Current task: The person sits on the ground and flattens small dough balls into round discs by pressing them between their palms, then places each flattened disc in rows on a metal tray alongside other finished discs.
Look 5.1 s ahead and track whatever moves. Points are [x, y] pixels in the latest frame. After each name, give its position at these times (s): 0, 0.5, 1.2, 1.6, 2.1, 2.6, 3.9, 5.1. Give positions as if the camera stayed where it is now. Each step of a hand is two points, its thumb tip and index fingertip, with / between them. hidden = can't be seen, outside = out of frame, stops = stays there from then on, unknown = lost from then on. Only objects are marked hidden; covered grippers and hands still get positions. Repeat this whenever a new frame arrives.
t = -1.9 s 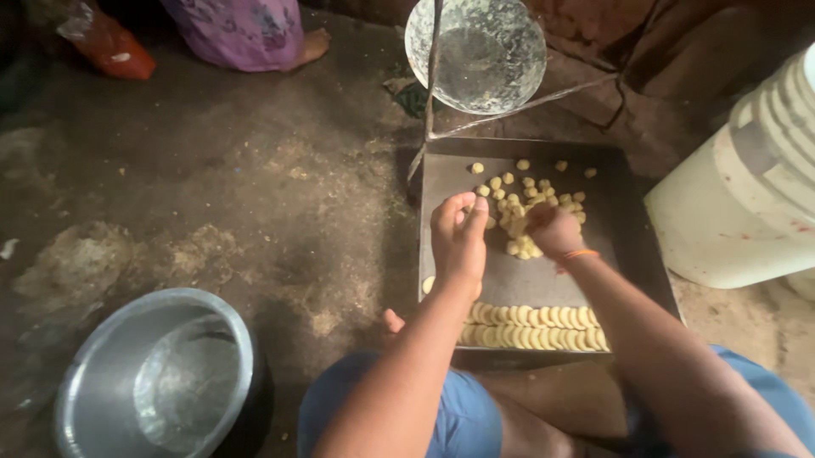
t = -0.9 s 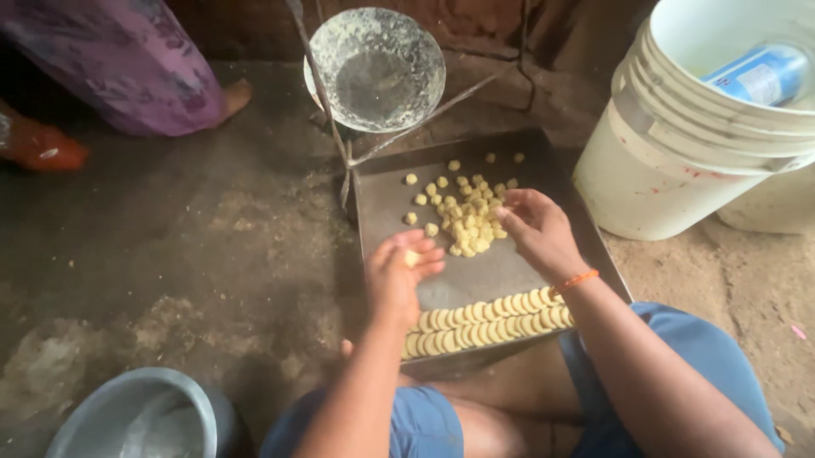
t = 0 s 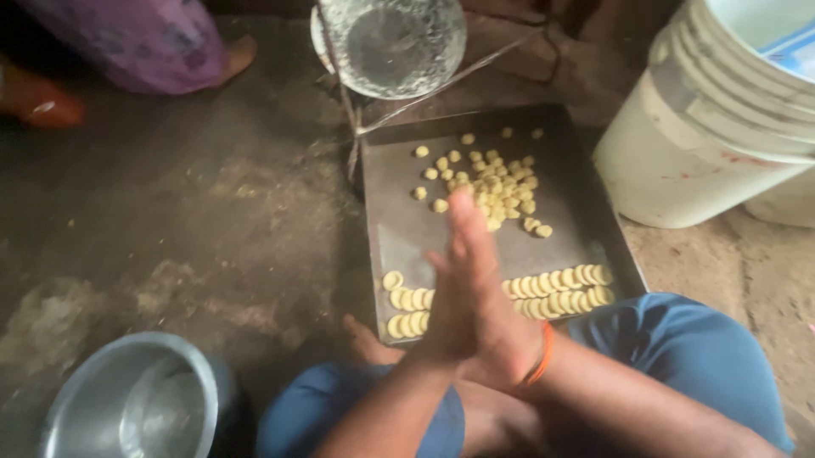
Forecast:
small yellow dough piece: hidden hidden [489, 296] [434, 273] [493, 329] [501, 339] hidden [399, 277]
left hand: [469, 273]/[470, 219] [450, 261]/[484, 218] [443, 251]/[512, 228] [369, 228]/[431, 196] [478, 247]/[519, 243] [462, 260]/[524, 241] [342, 187]/[360, 169] [482, 260]/[485, 203]
right hand: [536, 343]/[491, 191] [573, 283]/[523, 192] [587, 245]/[523, 189] [445, 277]/[442, 253] [555, 286]/[501, 267] [612, 382]/[518, 288] [459, 209]/[469, 194] [470, 227]/[457, 188]

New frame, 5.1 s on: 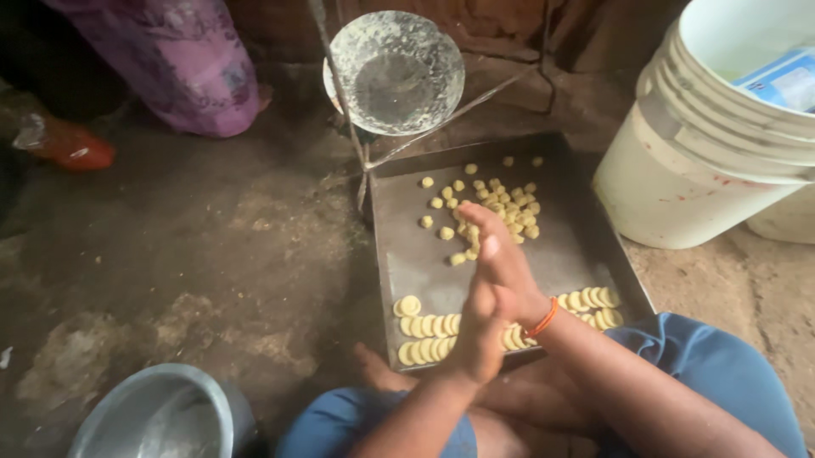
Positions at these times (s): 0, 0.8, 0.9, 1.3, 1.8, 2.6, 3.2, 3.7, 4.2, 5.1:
small yellow dough piece: hidden hidden hidden hidden [482, 311] [487, 338] [480, 354] [436, 273] [428, 286] [416, 304]
left hand: [486, 286]/[488, 231] [457, 285]/[488, 229] [465, 299]/[492, 231] [451, 284]/[485, 237] [446, 265]/[500, 229] [461, 268]/[523, 264] [456, 275]/[523, 255] [365, 231]/[354, 219] [376, 218]/[351, 212] [472, 274]/[487, 238]
right hand: [474, 254]/[461, 218] [512, 304]/[511, 199] [470, 304]/[492, 214] [508, 282]/[495, 206] [563, 245]/[491, 248] [548, 288]/[504, 269] [592, 352]/[493, 303] [437, 274]/[438, 267] [442, 283]/[442, 264] [468, 254]/[447, 219]

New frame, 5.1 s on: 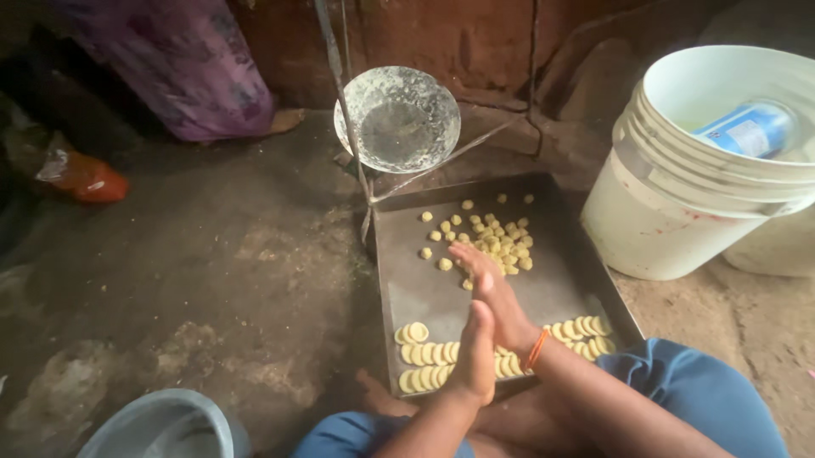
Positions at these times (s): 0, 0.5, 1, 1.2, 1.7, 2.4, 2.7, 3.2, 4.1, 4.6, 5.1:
small yellow dough piece: hidden hidden hidden hidden [436, 314] [489, 383] [491, 388] [434, 341] hidden hidden [426, 332]
left hand: [471, 301]/[484, 269] [448, 305]/[485, 265] [456, 300]/[503, 275] [443, 316]/[497, 283] [380, 293]/[417, 257] [450, 320]/[504, 285] [473, 330]/[506, 285] [404, 277]/[449, 243] [404, 257]/[398, 249] [410, 257]/[402, 247] [442, 303]/[471, 272]
right hand: [468, 282]/[447, 250] [489, 323]/[472, 249] [485, 322]/[463, 267] [554, 326]/[474, 279] [449, 322]/[445, 294] [570, 404]/[484, 338] [598, 414]/[492, 347] [449, 329]/[444, 316] [443, 282]/[444, 266] [431, 263]/[431, 251] [458, 309]/[449, 255]

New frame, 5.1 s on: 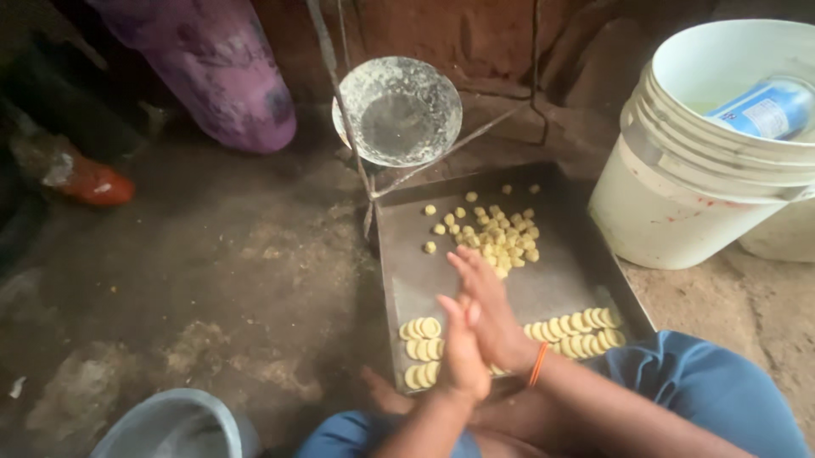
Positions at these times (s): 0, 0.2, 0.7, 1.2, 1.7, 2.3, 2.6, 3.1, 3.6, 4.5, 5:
small yellow dough piece: hidden hidden hidden hidden hidden [441, 336] [491, 363] [485, 382] [450, 348] hidden hidden
left hand: [443, 300]/[474, 267] [484, 322]/[451, 265] [453, 307]/[489, 265] [450, 311]/[483, 281] [449, 318]/[503, 287] [403, 273]/[452, 266] [466, 292]/[511, 290] [449, 312]/[504, 282] [405, 273]/[494, 256] [398, 247]/[399, 236] [438, 251]/[425, 242]
right hand: [458, 306]/[449, 251] [493, 350]/[452, 258] [530, 325]/[506, 234] [518, 311]/[490, 242] [562, 306]/[495, 251] [453, 338]/[446, 313] [525, 313]/[498, 303] [594, 444]/[493, 344] [473, 309]/[464, 293] [468, 295]/[462, 284] [478, 276]/[483, 268]

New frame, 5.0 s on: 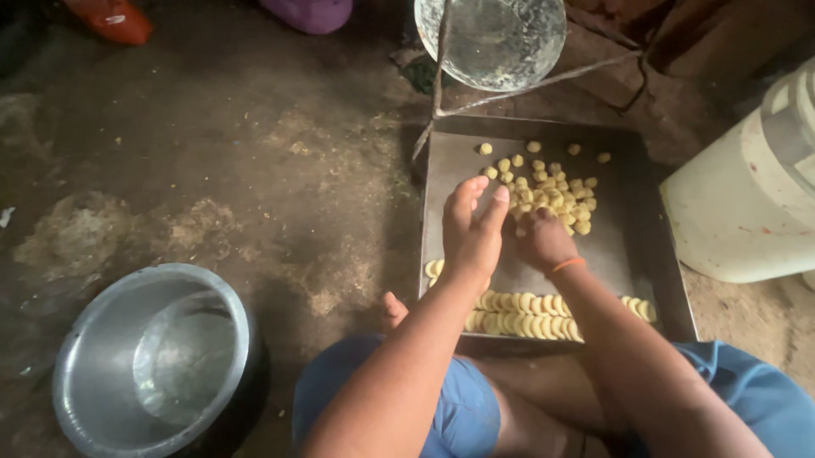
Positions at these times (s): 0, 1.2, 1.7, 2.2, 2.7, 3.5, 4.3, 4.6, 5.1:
small yellow dough piece: hidden [518, 232] hidden hidden hidden [497, 290] [538, 355] [509, 309] [480, 278]
left hand: [504, 195]/[487, 182] [489, 221]/[493, 220] [504, 253]/[528, 222] [599, 324]/[611, 213] [531, 265]/[569, 245] [474, 208]/[525, 224] [536, 276]/[568, 261] [493, 228]/[593, 245] [452, 182]/[443, 167]
right hand: [513, 233]/[520, 226] [541, 227]/[534, 221] [536, 282]/[527, 213] [576, 359]/[561, 232] [631, 326]/[560, 232] [527, 294]/[516, 264] [665, 378]/[553, 304] [593, 256]/[559, 251] [487, 253]/[483, 245]

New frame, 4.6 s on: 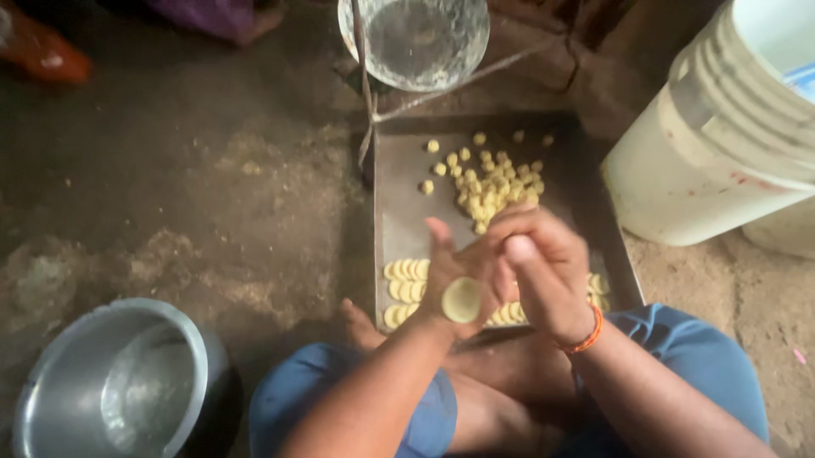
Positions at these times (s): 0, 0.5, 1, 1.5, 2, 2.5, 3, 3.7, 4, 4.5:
small yellow dough piece: [461, 300] [435, 273] stops
small yellow dough piece: hidden hidden hidden hidden hidden [491, 188] [435, 245] hidden hidden hidden
left hand: [428, 224]/[521, 228] [392, 183]/[385, 170] [434, 191]/[423, 180] [422, 191]/[426, 186] [449, 207]/[441, 202] [438, 204]/[445, 200] [417, 203]/[458, 194] [442, 253]/[489, 214] [465, 252]/[505, 213] [474, 256]/[498, 228]
right hand: [510, 239]/[484, 238] [442, 248]/[439, 241] [466, 243]/[463, 227] [512, 200]/[509, 198] [476, 233]/[462, 218] [494, 191]/[495, 180] [461, 224]/[447, 204] [486, 304]/[484, 200] [551, 267]/[545, 179] [557, 273]/[507, 200]

